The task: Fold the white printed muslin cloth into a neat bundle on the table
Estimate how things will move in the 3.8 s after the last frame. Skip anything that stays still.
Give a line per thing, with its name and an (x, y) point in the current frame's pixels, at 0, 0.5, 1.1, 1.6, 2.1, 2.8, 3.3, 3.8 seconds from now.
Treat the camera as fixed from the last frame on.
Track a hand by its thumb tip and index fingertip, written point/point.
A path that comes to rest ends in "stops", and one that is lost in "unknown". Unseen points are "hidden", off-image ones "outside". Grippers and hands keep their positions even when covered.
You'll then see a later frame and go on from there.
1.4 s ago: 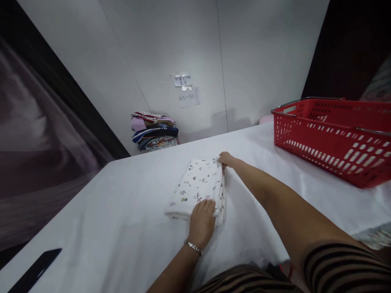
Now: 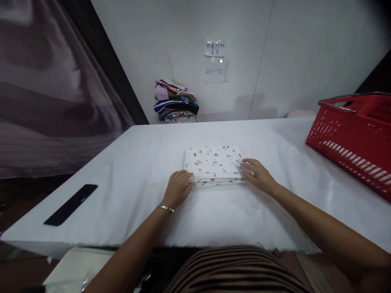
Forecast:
left hand: (191, 184)/(194, 175) (197, 178)/(198, 175) (188, 178)/(193, 176) (190, 185)/(194, 180) (189, 186)/(193, 183) (197, 172)/(193, 165) (201, 160)/(194, 154) (201, 162)/(193, 156)
right hand: (243, 172)/(239, 166) (227, 175)/(223, 174) (231, 177)/(224, 175) (236, 183)/(228, 176) (245, 181)/(236, 176) (226, 163)/(227, 154) (225, 164)/(228, 156) (236, 142)/(234, 142)

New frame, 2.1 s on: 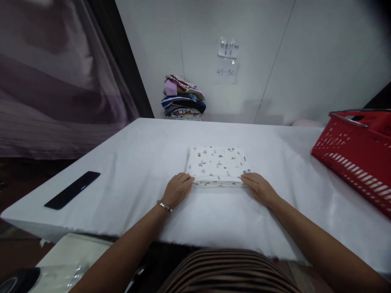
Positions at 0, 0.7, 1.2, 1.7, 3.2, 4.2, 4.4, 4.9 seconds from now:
left hand: (191, 184)/(196, 182) (201, 171)/(196, 163) (205, 160)/(199, 153) (205, 162)/(197, 155) (233, 169)/(232, 172) (236, 187)/(240, 174) (241, 188)/(242, 172) (243, 180)/(242, 173)
right hand: (249, 185)/(239, 179) (229, 165)/(232, 157) (229, 166)/(232, 159) (241, 146)/(239, 145) (242, 152)/(234, 145) (241, 150)/(234, 146) (240, 148)/(235, 145) (242, 149)/(239, 144)

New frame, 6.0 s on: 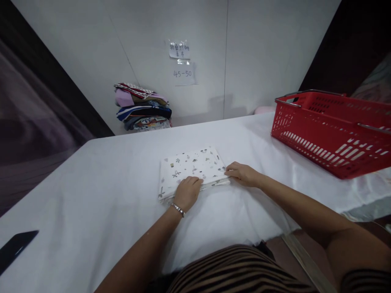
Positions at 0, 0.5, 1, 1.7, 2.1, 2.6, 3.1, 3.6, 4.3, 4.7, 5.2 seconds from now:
left hand: (199, 185)/(203, 181) (193, 188)/(195, 183) (188, 186)/(191, 183) (190, 190)/(192, 185) (190, 191)/(193, 186) (191, 191)/(193, 186) (191, 192)/(193, 186) (182, 196)/(187, 186) (200, 187)/(201, 180) (203, 185)/(204, 187) (198, 191)/(201, 187)
right hand: (232, 176)/(224, 175) (230, 175)/(224, 175) (229, 177)/(223, 177) (226, 170)/(223, 172) (229, 178)/(224, 178) (229, 177)/(224, 178) (228, 176)/(223, 176) (228, 179)/(224, 177) (229, 180)/(223, 177) (229, 181)/(222, 178) (222, 187)/(210, 183)

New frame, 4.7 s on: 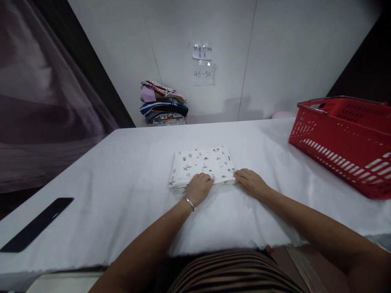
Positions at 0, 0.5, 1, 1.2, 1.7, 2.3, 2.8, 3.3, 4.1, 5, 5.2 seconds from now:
left hand: (212, 181)/(212, 183) (207, 186)/(210, 183) (169, 193)/(167, 184) (173, 189)/(174, 181) (177, 194)/(173, 193) (170, 192)/(170, 192) (176, 193)/(176, 193) (169, 195)/(170, 197) (175, 193)/(173, 189) (171, 194)/(172, 193) (170, 194)/(171, 194)
right hand: (238, 181)/(232, 177) (231, 186)/(219, 180) stops

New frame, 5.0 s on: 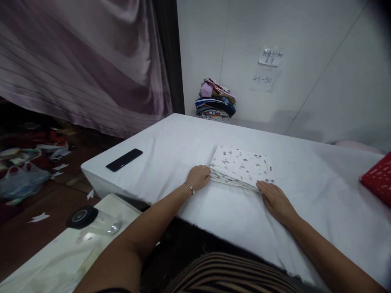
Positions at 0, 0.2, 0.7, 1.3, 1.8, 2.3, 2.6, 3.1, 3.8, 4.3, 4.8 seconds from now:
white printed muslin cloth: (241, 167) (241, 167) (241, 168) (238, 167) (238, 167) (238, 167) (237, 168) (237, 170) (233, 163) (233, 160) (232, 159)
left hand: (208, 177)/(209, 176) (207, 176)/(208, 177) (214, 167)/(210, 172) (206, 171)/(205, 175) (210, 171)/(214, 170) (223, 161)/(221, 155) (221, 162)/(220, 157) (220, 149)/(214, 150) (220, 143)/(214, 141) (227, 147)/(222, 143) (254, 175)/(252, 170)
right hand: (265, 195)/(256, 184) (265, 196)/(256, 184) (263, 195)/(255, 182) (264, 194)/(256, 182) (267, 194)/(257, 183) (249, 169)/(251, 160) (249, 171)/(251, 164) (263, 157)/(269, 155) (259, 153)/(266, 150) (263, 163)/(266, 161) (264, 176)/(263, 171)

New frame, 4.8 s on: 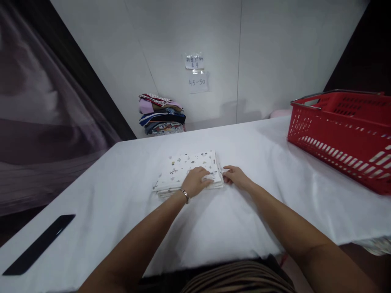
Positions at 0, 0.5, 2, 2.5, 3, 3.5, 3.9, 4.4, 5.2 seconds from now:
left hand: (211, 179)/(210, 174) (214, 184)/(215, 185) (218, 184)/(216, 181) (217, 182)/(216, 182) (218, 183)/(216, 182) (217, 184)/(217, 182) (219, 188)/(218, 182) (215, 181)/(215, 180) (213, 178)/(213, 175)
right hand: (223, 174)/(221, 169) (223, 182)/(225, 184) (222, 180)/(225, 183) (221, 179)/(224, 184) (221, 181)/(223, 184) (221, 184)/(224, 185) (221, 181)/(225, 184) (221, 184)/(228, 189) (224, 178)/(225, 180)

